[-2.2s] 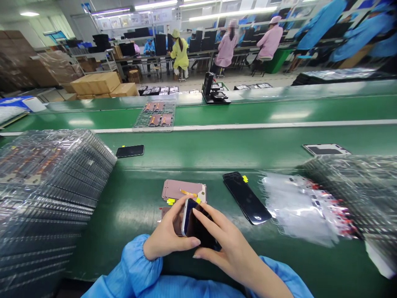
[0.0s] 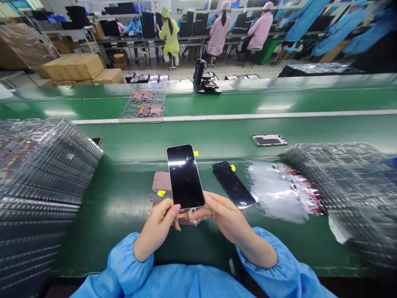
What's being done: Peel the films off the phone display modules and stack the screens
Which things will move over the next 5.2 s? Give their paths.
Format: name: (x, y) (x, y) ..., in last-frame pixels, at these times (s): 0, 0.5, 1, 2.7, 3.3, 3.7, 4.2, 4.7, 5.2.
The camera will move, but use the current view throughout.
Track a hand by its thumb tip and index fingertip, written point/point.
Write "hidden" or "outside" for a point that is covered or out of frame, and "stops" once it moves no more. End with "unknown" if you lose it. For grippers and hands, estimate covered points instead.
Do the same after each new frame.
phone display module with yellow tab: (185, 176) (182, 152) (188, 153) (124, 131) stops
clear plastic tray: (25, 149) outside outside hidden outside outside hidden hidden hidden
phone display module with yellow tab: hidden hidden hidden hidden hidden hidden (201, 220) (192, 216) (196, 230)
left hand: (180, 204)/(175, 218) (77, 183)/(63, 173) outside unknown
right hand: (204, 195)/(188, 195) (199, 157)/(199, 154) (198, 145)/(199, 144) unknown

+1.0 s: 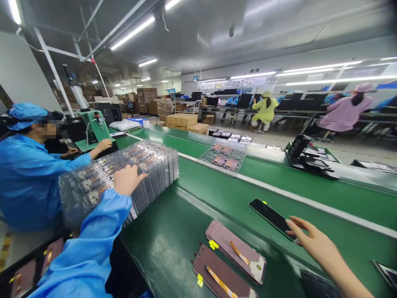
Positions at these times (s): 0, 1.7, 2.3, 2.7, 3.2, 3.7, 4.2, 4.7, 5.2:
phone display module with yellow tab: (272, 218) (245, 174) stops
phone display module with yellow tab: hidden hidden hidden hidden outside (257, 286) outside (250, 293) (227, 235)
clear protective film: hidden hidden hidden hidden hidden hidden outside (264, 284) outside

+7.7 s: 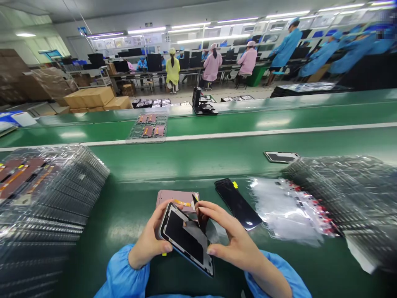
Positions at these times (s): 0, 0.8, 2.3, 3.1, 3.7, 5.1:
phone display module with yellow tab: (202, 218) (176, 231) (185, 226) (175, 210) (183, 196) (131, 166)
phone mid-frame housing: (186, 238) (167, 227) (174, 227) (175, 212) (185, 197) hidden
left hand: (169, 249)/(173, 201) (188, 257)/(181, 205) (190, 264)/(184, 207) (164, 202)/(181, 202) (186, 227)/(183, 241) unknown
right hand: (208, 254)/(199, 210) (190, 258)/(187, 220) (190, 267)/(185, 224) (205, 224)/(193, 224) (209, 219)/(199, 213) (195, 191)/(193, 181)

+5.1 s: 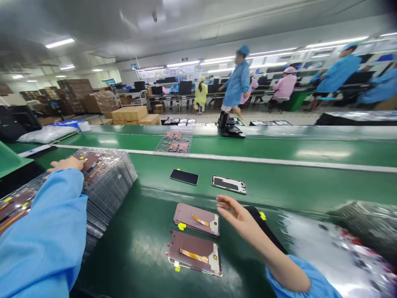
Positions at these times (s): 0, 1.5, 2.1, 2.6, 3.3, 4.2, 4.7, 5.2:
phone display module with yellow tab: hidden (205, 259) (198, 265) (190, 224) (208, 222) (248, 231) (245, 238) (242, 242)
phone mid-frame housing: (229, 185) (229, 185) (229, 185) (229, 185) (229, 185) (172, 176) (172, 178) (215, 249)
clear protective film: hidden (207, 253) (201, 255) (256, 253) (329, 250) hidden hidden hidden
right hand: (218, 207)/(216, 198) (214, 233)/(205, 229) (205, 260)/(198, 257) unknown

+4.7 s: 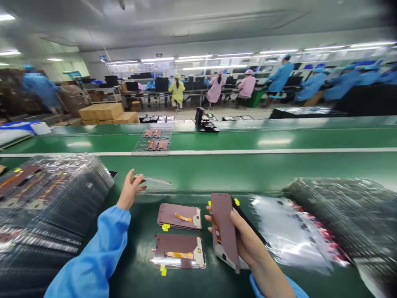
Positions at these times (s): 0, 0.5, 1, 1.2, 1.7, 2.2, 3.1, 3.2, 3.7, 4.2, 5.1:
phone display module with yellow tab: (225, 230) (221, 236) (205, 237) (200, 244) (197, 245) (196, 245) (199, 245) (199, 244) (196, 238) (183, 227) (191, 208)
phone mid-frame housing: (153, 180) (197, 242) (192, 238) (183, 232) (180, 232) (180, 231) (187, 228) (188, 228) (186, 219) (181, 221) (189, 206)
left hand: (144, 175)/(138, 168) (176, 256)/(181, 214) (182, 259)/(185, 216) (189, 266)/(188, 217) (191, 265)/(189, 218) (193, 265)/(190, 219) (193, 270)/(190, 218) (192, 270)/(190, 218) (185, 242)/(188, 213) (162, 202)/(180, 204) (190, 240)/(183, 255)
right hand: (230, 210)/(215, 205) (219, 256)/(213, 215) (204, 268)/(198, 226) (197, 274)/(193, 231) (194, 279)/(190, 233) (194, 278)/(190, 235) (196, 278)/(190, 237) (196, 279)/(190, 237) (192, 272)/(192, 228) (201, 238)/(198, 257) (208, 236)/(195, 228)

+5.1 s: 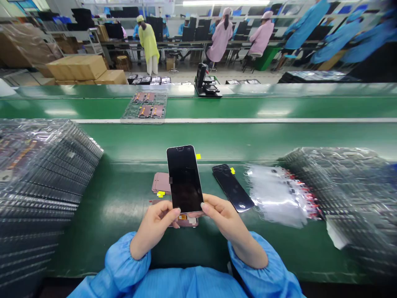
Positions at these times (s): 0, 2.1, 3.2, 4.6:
phone display module with yellow tab: (185, 179) (182, 152) stops
phone display module with yellow tab: hidden (140, 208) (175, 228) (156, 190)
clear protective film: hidden hidden (177, 222) (273, 196)
left hand: (183, 209)/(175, 221) (116, 229)/(126, 217) (179, 211)/(181, 212) (141, 184)/(143, 177)
right hand: (201, 204)/(188, 197) (188, 210)/(182, 195) (184, 195)/(177, 196) (305, 191)/(304, 191)

